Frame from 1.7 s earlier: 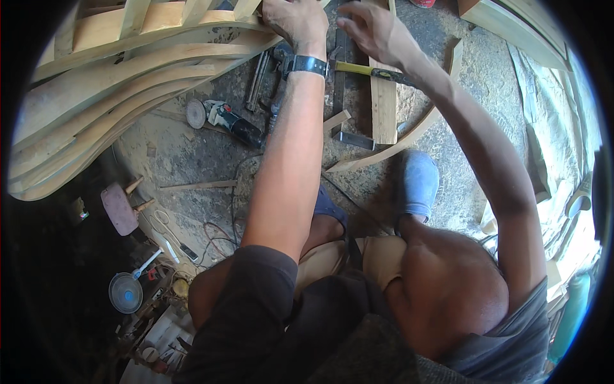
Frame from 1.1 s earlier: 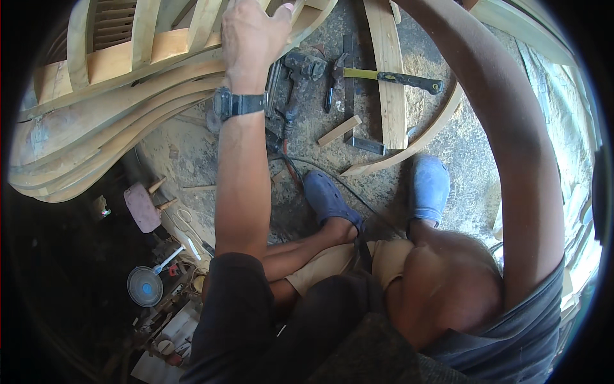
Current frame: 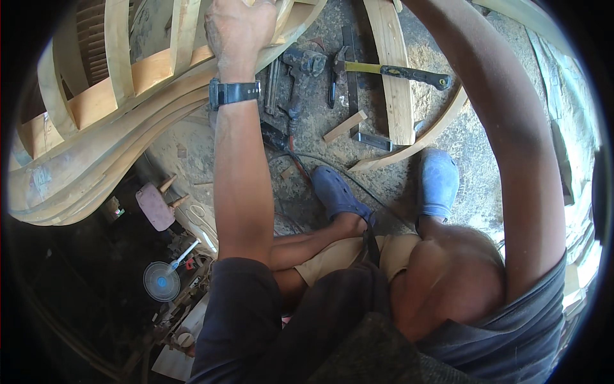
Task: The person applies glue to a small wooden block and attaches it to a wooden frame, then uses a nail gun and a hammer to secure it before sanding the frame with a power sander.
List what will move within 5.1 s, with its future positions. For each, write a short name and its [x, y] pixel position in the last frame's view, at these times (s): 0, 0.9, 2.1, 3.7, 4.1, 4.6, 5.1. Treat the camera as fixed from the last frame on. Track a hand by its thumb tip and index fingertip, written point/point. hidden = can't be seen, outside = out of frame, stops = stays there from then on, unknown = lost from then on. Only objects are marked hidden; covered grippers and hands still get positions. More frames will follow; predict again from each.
pneumatic nail gun: [296, 77] [296, 77] [298, 76] [395, 29] [383, 18] outside outside
left hand: outside outside [315, 99]/[300, 92] outside outside/[246, 2] outside/[246, 6] outside/[246, 9]
right hand: outside outside [308, 93]/[329, 99] outside/[383, 30] outside outside outside

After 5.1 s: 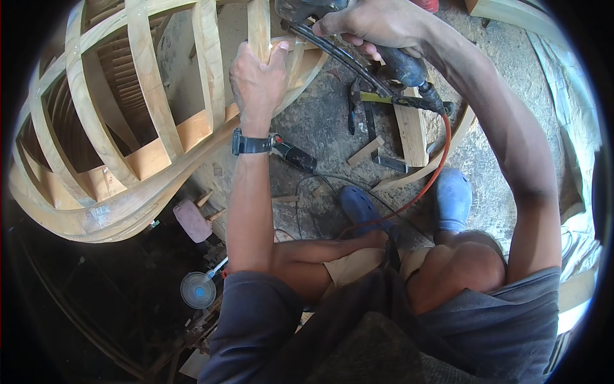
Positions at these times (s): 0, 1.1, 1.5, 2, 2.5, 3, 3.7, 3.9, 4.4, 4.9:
pneumatic nail gun: [363, 48] [375, 72] [369, 83] [375, 79] [370, 88] [371, 90] [361, 95] [367, 92] [382, 82] [381, 77]
left hand: [285, 43]/[263, 55] [278, 29]/[271, 40] [287, 29]/[277, 36] [291, 26]/[280, 33] [288, 26]/[280, 35] [291, 26]/[278, 38] [290, 21]/[276, 34] [290, 26]/[276, 36] [282, 42]/[278, 39] [279, 42]/[265, 41]
right hand: [326, 32]/[343, 39] [354, 61]/[339, 35] [345, 62]/[334, 36] [358, 63]/[342, 35] [340, 64]/[324, 36] [348, 72]/[336, 44] [334, 77]/[324, 49] [340, 76]/[332, 48] [354, 65]/[343, 32] [354, 58]/[352, 42]

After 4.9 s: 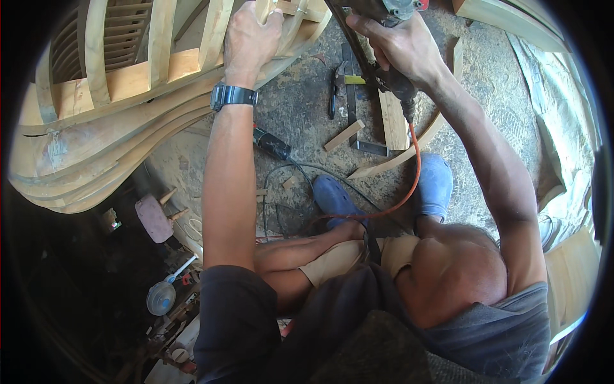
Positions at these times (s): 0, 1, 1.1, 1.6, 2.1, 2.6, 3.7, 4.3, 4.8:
pneumatic nail gun: [378, 40] [443, 82] [456, 86] [484, 92] [489, 84] stops
small wooden block: [344, 135] [344, 135] [344, 135] [323, 60] [301, 23] [285, 17] [288, 20] [298, 17] [298, 16]
hammer with yellow and black handle: [359, 80] [359, 80] [359, 80] [359, 80] [359, 80] [359, 80] [359, 80] [359, 80] [377, 88]
left hand: [282, 9]/[266, 11] [329, 97]/[310, 76] [350, 129]/[336, 111] [321, 67]/[306, 62] [295, 25]/[286, 24] [280, 15]/[239, 8] [293, 14]/[257, 14] [302, 11]/[268, 11] [297, 12]/[264, 13]
right hand: [356, 19]/[355, 9] [444, 55]/[441, 65] [466, 57]/[460, 67] [498, 80]/[498, 96] [319, 39]/[322, 16] [305, 31]/[307, 15] [309, 30]/[310, 15] [332, 28]/outside [379, 91]/[372, 79]

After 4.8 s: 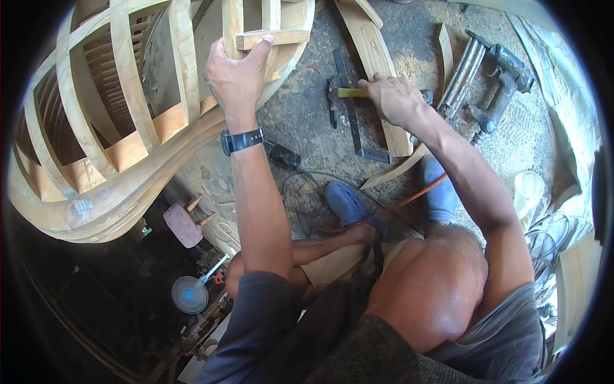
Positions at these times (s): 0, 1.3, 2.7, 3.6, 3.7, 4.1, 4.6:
pneumatic nail gun: [491, 79] [491, 79] [283, 93] [248, 120] [247, 123] [247, 135] [242, 142]
small wooden block: [273, 39] [293, 64] [303, 82] stops
hammer with yellow and black handle: [374, 93] [378, 144] stops
left hand: [269, 38]/[239, 43] [268, 56]/[225, 33] [253, 81]/[224, 47] [263, 69]/[231, 42] [266, 66]/[230, 43] stops
right hand: [376, 97]/[368, 84] [400, 73]/[404, 54] [277, 63]/[338, 92] [264, 63]/[310, 86] [262, 63]/[309, 86] [268, 74]/[315, 96] [268, 75]/[315, 97]

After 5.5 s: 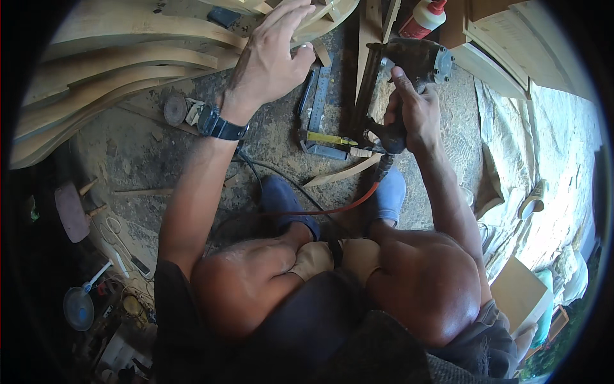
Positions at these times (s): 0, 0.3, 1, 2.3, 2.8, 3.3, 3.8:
pneumatic nail gun: [398, 88] [335, 98] [286, 97] stops
left hand: [307, 40]/[309, 1] [292, 32]/[296, 4] [260, 32]/[263, 12] [255, 37]/[260, 13] [260, 36]/[265, 10] [240, 92]/[245, 72] [236, 118]/[237, 105]
right hand: [394, 68]/[393, 92] [330, 76]/[329, 96] [304, 38]/[342, 14] [327, 35]/[328, 6] [333, 40]/[331, 16] [373, 94]/[379, 70] [323, 31]/outside

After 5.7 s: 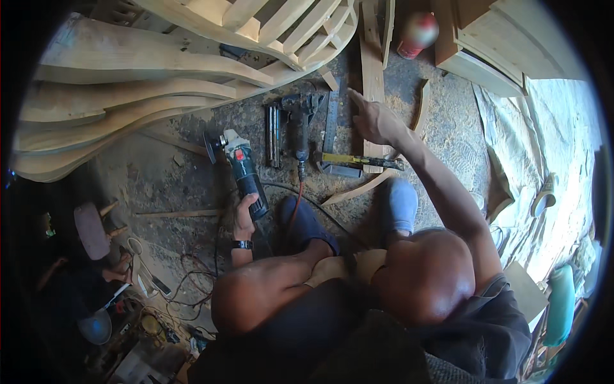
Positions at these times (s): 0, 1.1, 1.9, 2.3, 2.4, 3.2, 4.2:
teal angle grinder sander: [242, 171] [323, 155] [326, 164] [327, 163] [327, 163] [331, 160] [366, 75]
left hand: [254, 195]/[256, 193] [299, 209]/[306, 190] [306, 213]/[310, 198] [308, 213]/[311, 201] [308, 213]/[311, 201] [312, 210]/[316, 192] [369, 142]/[367, 113]
right hand: [361, 123]/[351, 85] [340, 71]/[343, 30] [323, 65]/[328, 21] [317, 60]/[320, 15] [317, 63]/[321, 15] [360, 64]/[359, 66] [384, 37]/[385, 41]

